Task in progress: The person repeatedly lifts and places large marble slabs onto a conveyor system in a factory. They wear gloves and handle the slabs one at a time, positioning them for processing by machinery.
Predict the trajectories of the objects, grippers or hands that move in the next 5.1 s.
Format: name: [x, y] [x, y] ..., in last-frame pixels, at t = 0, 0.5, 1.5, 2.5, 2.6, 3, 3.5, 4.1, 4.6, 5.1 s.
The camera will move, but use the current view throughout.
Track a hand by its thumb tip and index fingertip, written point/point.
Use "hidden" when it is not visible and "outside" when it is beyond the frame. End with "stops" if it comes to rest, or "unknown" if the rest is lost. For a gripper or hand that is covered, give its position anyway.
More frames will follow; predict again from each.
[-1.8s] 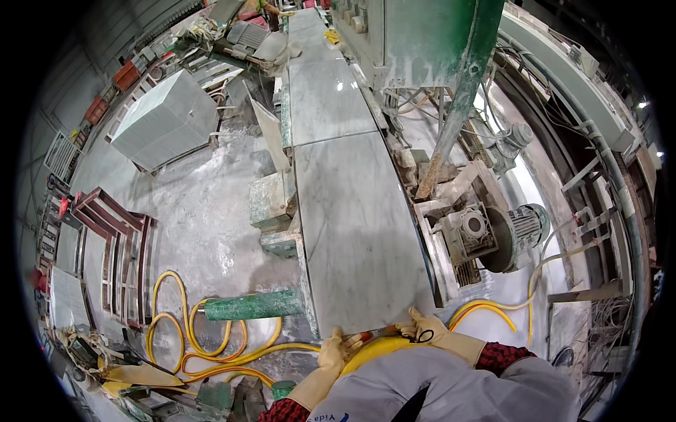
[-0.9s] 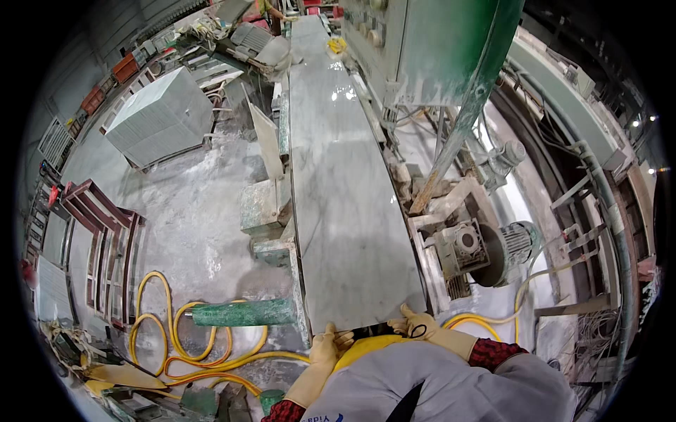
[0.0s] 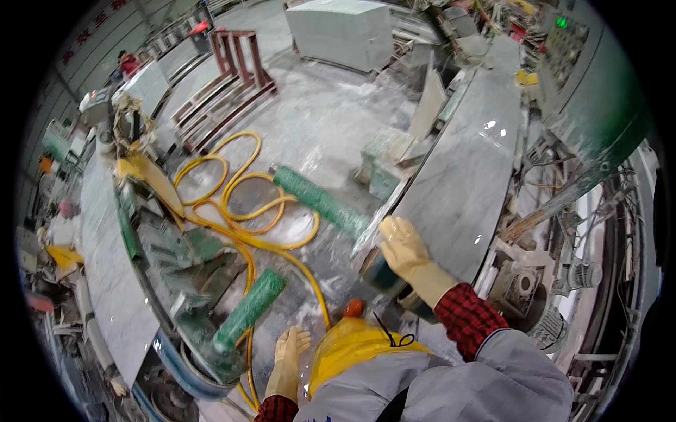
left hand: [294, 326]/[300, 329] [294, 393]/[301, 391] outside [146, 382]/[136, 376] [147, 378]/[137, 373] [147, 379]/[138, 374] [148, 381]/[139, 375] stops
right hand: [384, 242]/[381, 226] [430, 259]/[422, 242] [204, 359]/[189, 352] [167, 330]/[160, 320] [168, 331]/[160, 322] [164, 334]/[156, 325] [166, 336]/[156, 326] stops

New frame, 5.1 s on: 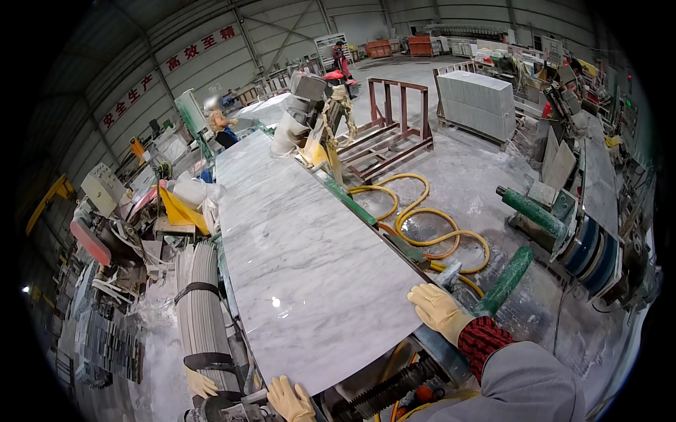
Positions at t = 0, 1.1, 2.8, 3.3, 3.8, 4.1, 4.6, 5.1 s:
left hand: [297, 388]/[282, 379] [301, 390]/[285, 382] [304, 395]/[288, 385] [304, 396]/[289, 387] [306, 398]/[290, 389] stops
right hand: [418, 307]/[413, 298] [422, 310]/[415, 299] [427, 314]/[420, 303] [428, 315]/[421, 304] [429, 317]/[422, 306] [431, 317]/[424, 306] stops

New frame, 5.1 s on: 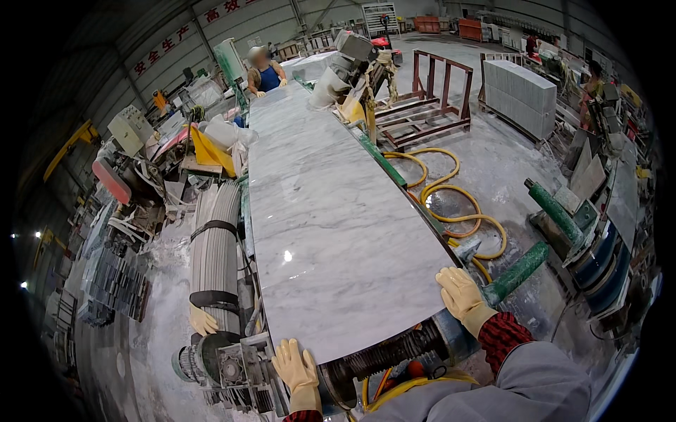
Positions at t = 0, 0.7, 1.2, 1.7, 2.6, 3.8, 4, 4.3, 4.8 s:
left hand: [307, 353]/[292, 341] [307, 355]/[293, 344] [304, 358]/[294, 345] [305, 360]/[294, 348] [304, 363]/[293, 352] [307, 367]/[295, 356] stops
right hand: [444, 290]/[441, 278] [446, 291]/[442, 280] [448, 292]/[444, 281] [449, 294]/[445, 284] [450, 299]/[445, 285] [453, 302]/[449, 290] stops

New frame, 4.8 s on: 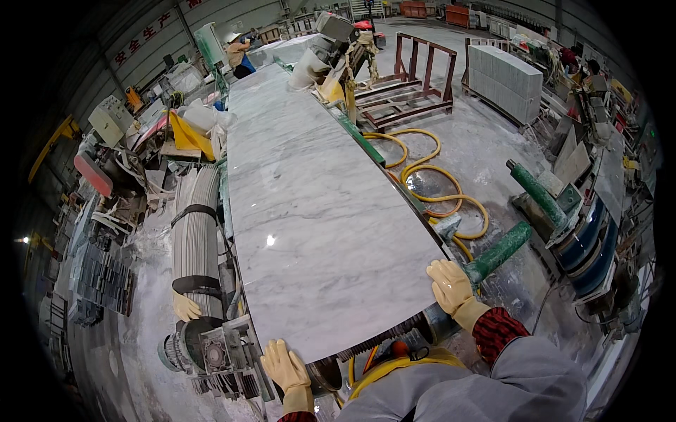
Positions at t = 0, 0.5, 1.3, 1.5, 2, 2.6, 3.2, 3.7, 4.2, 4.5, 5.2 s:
grey-veined white marble slab: [330, 280] [331, 280] [341, 279] [341, 285] [347, 292] [351, 297] [372, 329] [388, 329] [421, 325] [492, 276] [574, 278]
left hand: [292, 354]/[279, 343] [291, 356]/[278, 344] [282, 317]/[268, 302] [282, 315]/[268, 300] [287, 321]/[276, 305] [294, 357]/[284, 339] [311, 387]/[298, 367] [315, 299]/[311, 292] [320, 322]/[294, 308] [381, 275]/[361, 275] [535, 270]/[527, 277]
right hand: [436, 283]/[432, 271] [436, 286]/[433, 273] [401, 238]/[396, 218] [409, 249]/[406, 228] [448, 309]/[450, 290] [388, 319]/[378, 331] [405, 366]/[406, 372] [401, 369]/[397, 373] [406, 374]/[403, 368] [491, 321]/[485, 315] [585, 305]/[587, 284]

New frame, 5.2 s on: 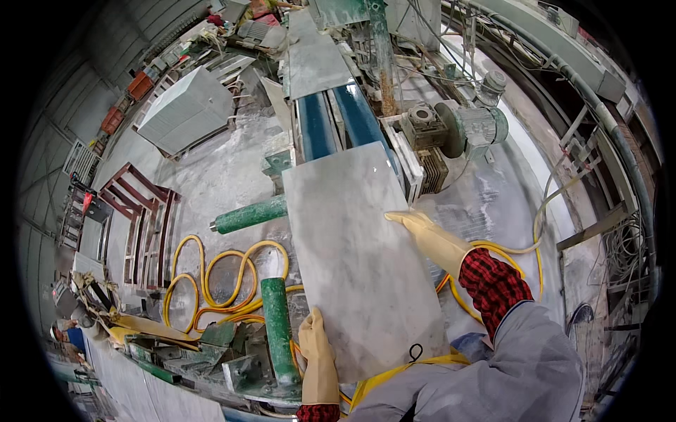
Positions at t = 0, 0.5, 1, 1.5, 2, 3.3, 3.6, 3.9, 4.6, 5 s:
grey-veined white marble slab: [357, 256] [355, 221] [338, 176] [335, 131] [333, 125] [322, 119] stops
left hand: [314, 308]/[322, 310] [317, 269]/[318, 276] [318, 249]/[327, 256] [311, 224]/[318, 230] [328, 227]/[336, 232] [333, 210]/[342, 219] [319, 234]/[330, 242] [312, 252]/[319, 249] [349, 336]/[354, 332] [372, 374]/[376, 366]
right hand: [411, 229]/[387, 216] [417, 216]/[395, 197] [414, 259]/[414, 262] [400, 199]/[398, 210] [392, 207]/[389, 224] [386, 195]/[388, 215] [332, 186]/[331, 179] [325, 190]/[314, 175] [346, 176]/[331, 172] [379, 149]/[371, 144]

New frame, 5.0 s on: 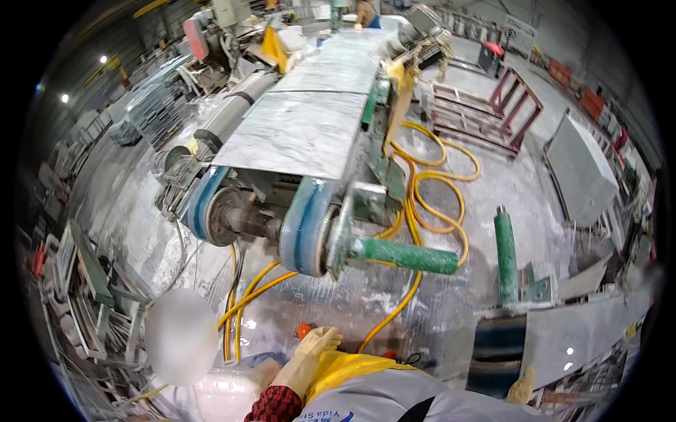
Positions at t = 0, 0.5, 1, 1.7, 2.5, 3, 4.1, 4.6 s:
left hand: [334, 327]/[339, 331] [245, 301]/[251, 303] [226, 272]/[232, 274] [211, 209]/[210, 203] [237, 192]/[238, 179] [232, 188]/[234, 178] stops
right hand: [524, 378]/[531, 371] [385, 271]/[384, 262] [321, 197]/[324, 181] [318, 194]/[324, 181] [322, 196]/[327, 185] [319, 196]/[326, 185] [318, 197]/[324, 186] [320, 201]/[324, 190]

